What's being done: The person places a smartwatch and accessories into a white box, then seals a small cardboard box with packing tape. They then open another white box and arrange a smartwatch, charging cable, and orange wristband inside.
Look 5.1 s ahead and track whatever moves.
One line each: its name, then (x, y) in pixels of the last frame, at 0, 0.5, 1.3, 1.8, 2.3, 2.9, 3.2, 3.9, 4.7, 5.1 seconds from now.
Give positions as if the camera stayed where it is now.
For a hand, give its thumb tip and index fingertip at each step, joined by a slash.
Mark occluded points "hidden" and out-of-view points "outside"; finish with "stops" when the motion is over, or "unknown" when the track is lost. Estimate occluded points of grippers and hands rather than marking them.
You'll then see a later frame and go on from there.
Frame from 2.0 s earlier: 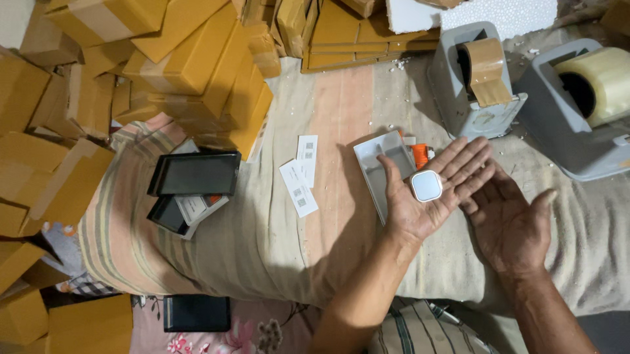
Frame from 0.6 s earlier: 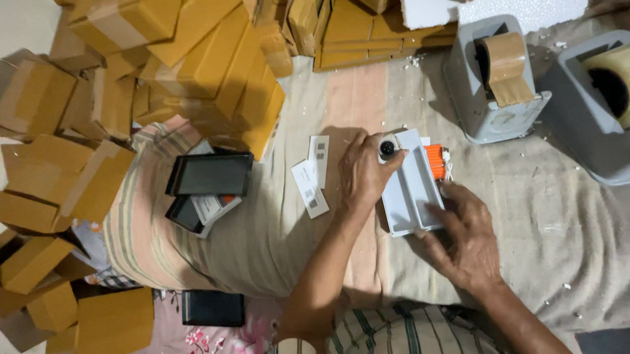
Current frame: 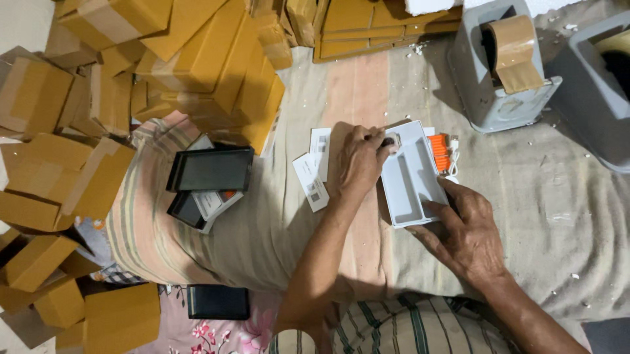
clear tape roll: (617, 61) (617, 61) (617, 61) outside outside outside outside outside stops
piece of clear tape: hidden hidden hidden hidden outside outside outside outside outside (565, 209)
left hand: (391, 150)/(382, 130) (391, 156)/(383, 134) (464, 225)/(435, 194) outside outside outside outside outside outside (437, 188)/(412, 166)
right hand: (415, 231)/(430, 202) (418, 230)/(432, 209) outside outside outside outside outside outside outside (590, 201)/(602, 165)

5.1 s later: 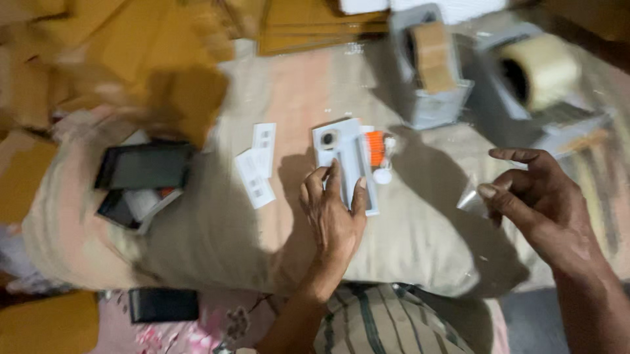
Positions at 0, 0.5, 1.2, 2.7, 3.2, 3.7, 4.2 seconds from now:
white box with tray insert: (345, 167) (361, 175) (363, 179) (367, 180) stops
piece of clear tape: (471, 200) (341, 145) (346, 145) (348, 147) (346, 144) (346, 145) hidden
left hand: (366, 183)/(344, 162) (334, 189)/(321, 168) (336, 196)/(325, 173) (345, 190)/(320, 152) (345, 170)/(326, 137) (333, 164)/(324, 137) (341, 165)/(327, 138)
right hand: (489, 192)/(500, 160) (351, 146)/(363, 116) (346, 140)/(363, 111) (348, 141)/(357, 106) (351, 135)/(362, 136) (356, 139)/(374, 118) (358, 159)/(365, 133)

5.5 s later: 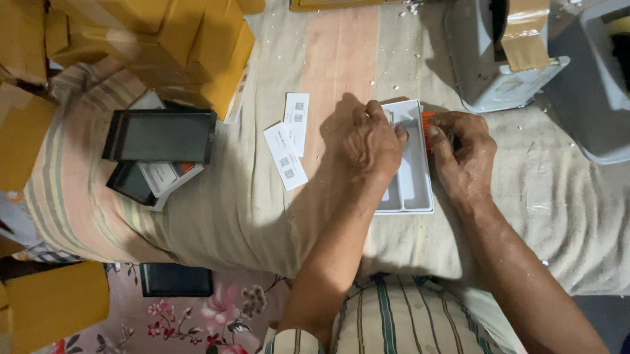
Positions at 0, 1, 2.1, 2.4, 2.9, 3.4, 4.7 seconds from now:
white box with tray insert: (406, 157) (398, 157) (394, 152) (396, 153) (395, 154) (396, 148) (397, 139)
left hand: (402, 129)/(373, 114) (370, 144)/(355, 112) (358, 150)/(360, 131) (354, 151)/(359, 134) (355, 151)/(360, 137) (407, 205)/(379, 168) (387, 105)/(389, 75)
right hand: (435, 131)/(437, 125) (387, 148)/(396, 108) (361, 149)/(372, 106) (359, 149)/(372, 103) (365, 160)/(391, 105) (399, 205)/(419, 162) (390, 197)/(412, 162)

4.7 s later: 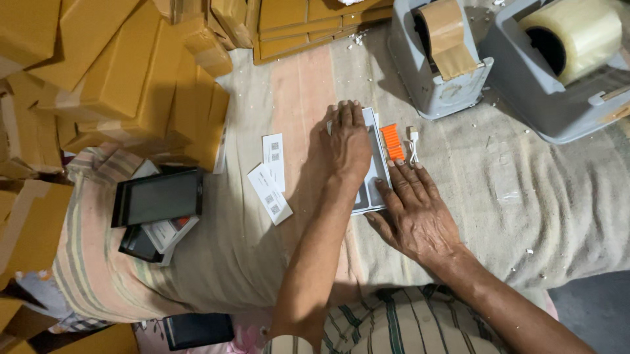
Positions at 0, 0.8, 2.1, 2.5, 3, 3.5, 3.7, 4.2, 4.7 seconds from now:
white charging cable with puck: (413, 149) (413, 149) (413, 149) (413, 149) (413, 153) (421, 163) (423, 160) (429, 161) (429, 161)
left hand: (358, 128)/(353, 102) (367, 131)/(344, 103) (371, 151)/(352, 125) (366, 215)/(359, 189) (378, 210)/(363, 193) (371, 212)/(361, 206) (367, 216)/(355, 207) (454, 173)/(459, 179) (564, 24)/(546, 76)
right hand: (369, 215)/(383, 178) (371, 213)/(384, 179) (406, 238)/(408, 211) (451, 238)/(447, 221) (416, 178)/(422, 157) (430, 188)/(440, 169) (429, 184)/(440, 169) outside (625, 59)/(627, 56)

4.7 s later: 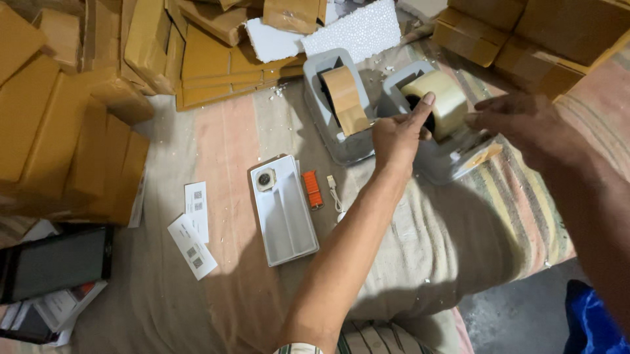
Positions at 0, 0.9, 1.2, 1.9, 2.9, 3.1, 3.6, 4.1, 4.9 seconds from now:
piece of clear tape: hidden (477, 167) (480, 168) (453, 222) (279, 204) (281, 198) (282, 203) (275, 205) (276, 199)
left hand: (430, 96)/(425, 133) (465, 159)/(452, 192) (482, 155)/(482, 173) (434, 216)/(414, 198) (265, 235)/(256, 226) (264, 236)/(260, 229) (265, 239)/(263, 231) (284, 253)/(261, 219) (290, 232)/(272, 223)
right hand: (474, 123)/(478, 119) (496, 172)/(511, 152) (487, 171)/(491, 161) (473, 229)/(474, 207) (289, 203)/(290, 164) (284, 202)/(284, 159) (283, 210)/(288, 170) (287, 209)/(289, 169) (284, 202)/(290, 169)

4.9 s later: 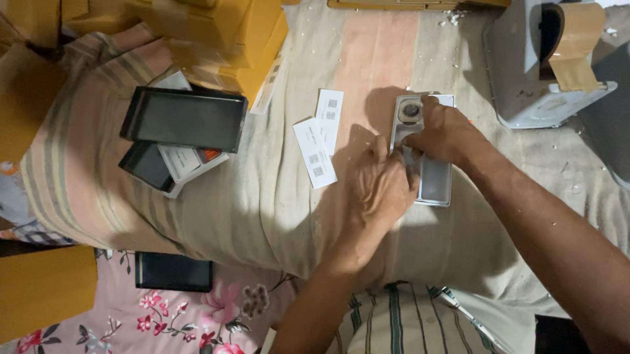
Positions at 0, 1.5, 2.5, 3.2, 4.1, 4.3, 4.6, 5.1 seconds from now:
white charging cable with puck: hidden (446, 154) (404, 149) (402, 142) stops
left hand: (413, 176)/(393, 160) (402, 154)/(393, 145) (400, 152)/(395, 146) (403, 150)/(393, 143) (396, 162)/(396, 146) (400, 165)/(399, 146) (409, 170)/(403, 151) (401, 163)/(400, 147)
right hand: (411, 144)/(426, 111) (450, 178)/(457, 172) (415, 134)/(389, 124) (421, 182)/(405, 161) (415, 172)/(406, 144) (417, 167)/(406, 141) (428, 156)/(409, 138) (434, 160)/(425, 132)

